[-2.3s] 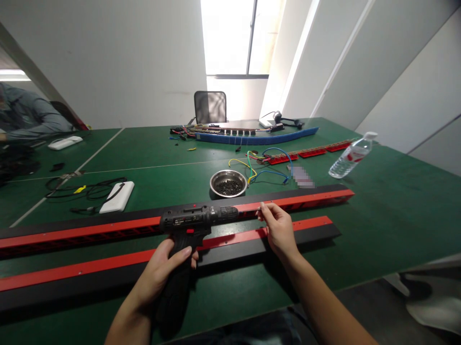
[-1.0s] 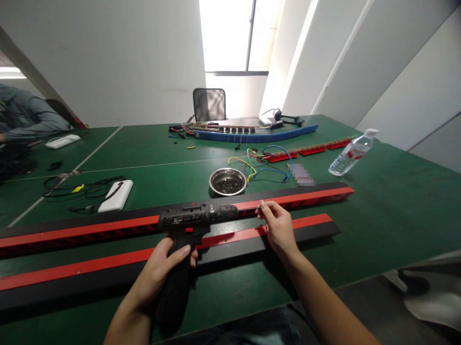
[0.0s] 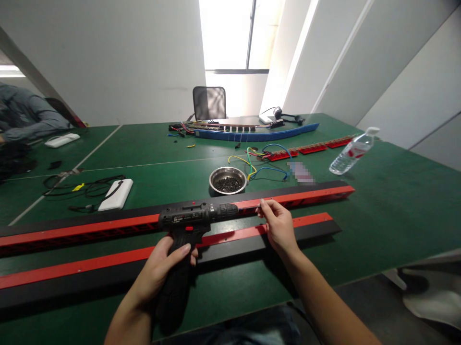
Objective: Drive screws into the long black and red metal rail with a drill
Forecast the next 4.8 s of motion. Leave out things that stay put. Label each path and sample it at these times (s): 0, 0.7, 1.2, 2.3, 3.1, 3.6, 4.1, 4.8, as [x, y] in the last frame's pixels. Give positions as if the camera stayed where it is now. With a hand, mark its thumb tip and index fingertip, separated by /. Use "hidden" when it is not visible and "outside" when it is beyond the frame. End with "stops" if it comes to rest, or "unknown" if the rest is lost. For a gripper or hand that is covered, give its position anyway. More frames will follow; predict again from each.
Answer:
black cordless drill: [186, 226] [186, 227] [185, 226] [185, 227] [140, 243] [167, 224] [196, 204] [207, 201]
small black screw: [259, 206] [258, 206] [258, 206] [259, 207] [240, 215] [223, 232] [225, 241] [226, 243]
left hand: [191, 243]/[193, 246] [191, 242]/[192, 246] [192, 243]/[193, 246] [191, 243]/[192, 246] [152, 286]/[149, 251] unknown

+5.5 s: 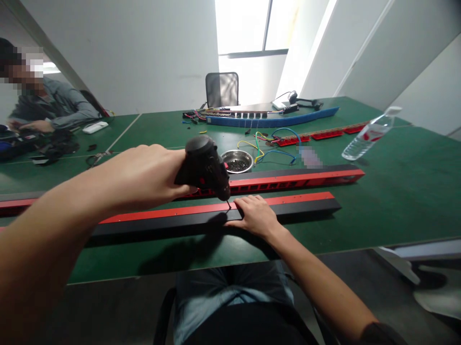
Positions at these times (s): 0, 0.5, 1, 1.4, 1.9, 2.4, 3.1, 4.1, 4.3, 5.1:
black cordless drill: [200, 168] [162, 185] [176, 188] [182, 190] stops
long black and red metal rail: [158, 222] [182, 220] [204, 217] [205, 211] stops
left hand: [200, 188]/[187, 176] [174, 197]/[168, 194] [183, 200]/[184, 199] [185, 203]/[186, 204] stops
right hand: [225, 227]/[235, 207] [255, 222]/[259, 201] [282, 216]/[286, 199] [261, 180]/[260, 185] [245, 162]/[250, 172] [233, 166]/[232, 167] [240, 169]/[241, 170] [254, 172]/[251, 178] [252, 178]/[251, 181] [248, 179]/[247, 186]

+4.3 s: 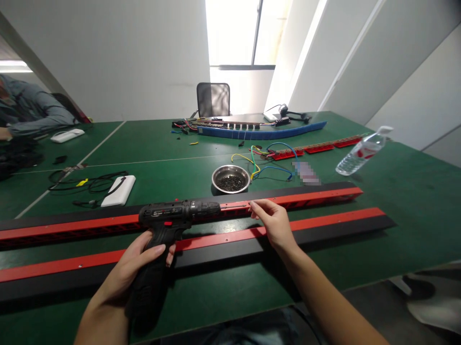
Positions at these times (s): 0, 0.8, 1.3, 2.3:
right hand: [251, 205]/[249, 207] [246, 207]/[245, 212] stops

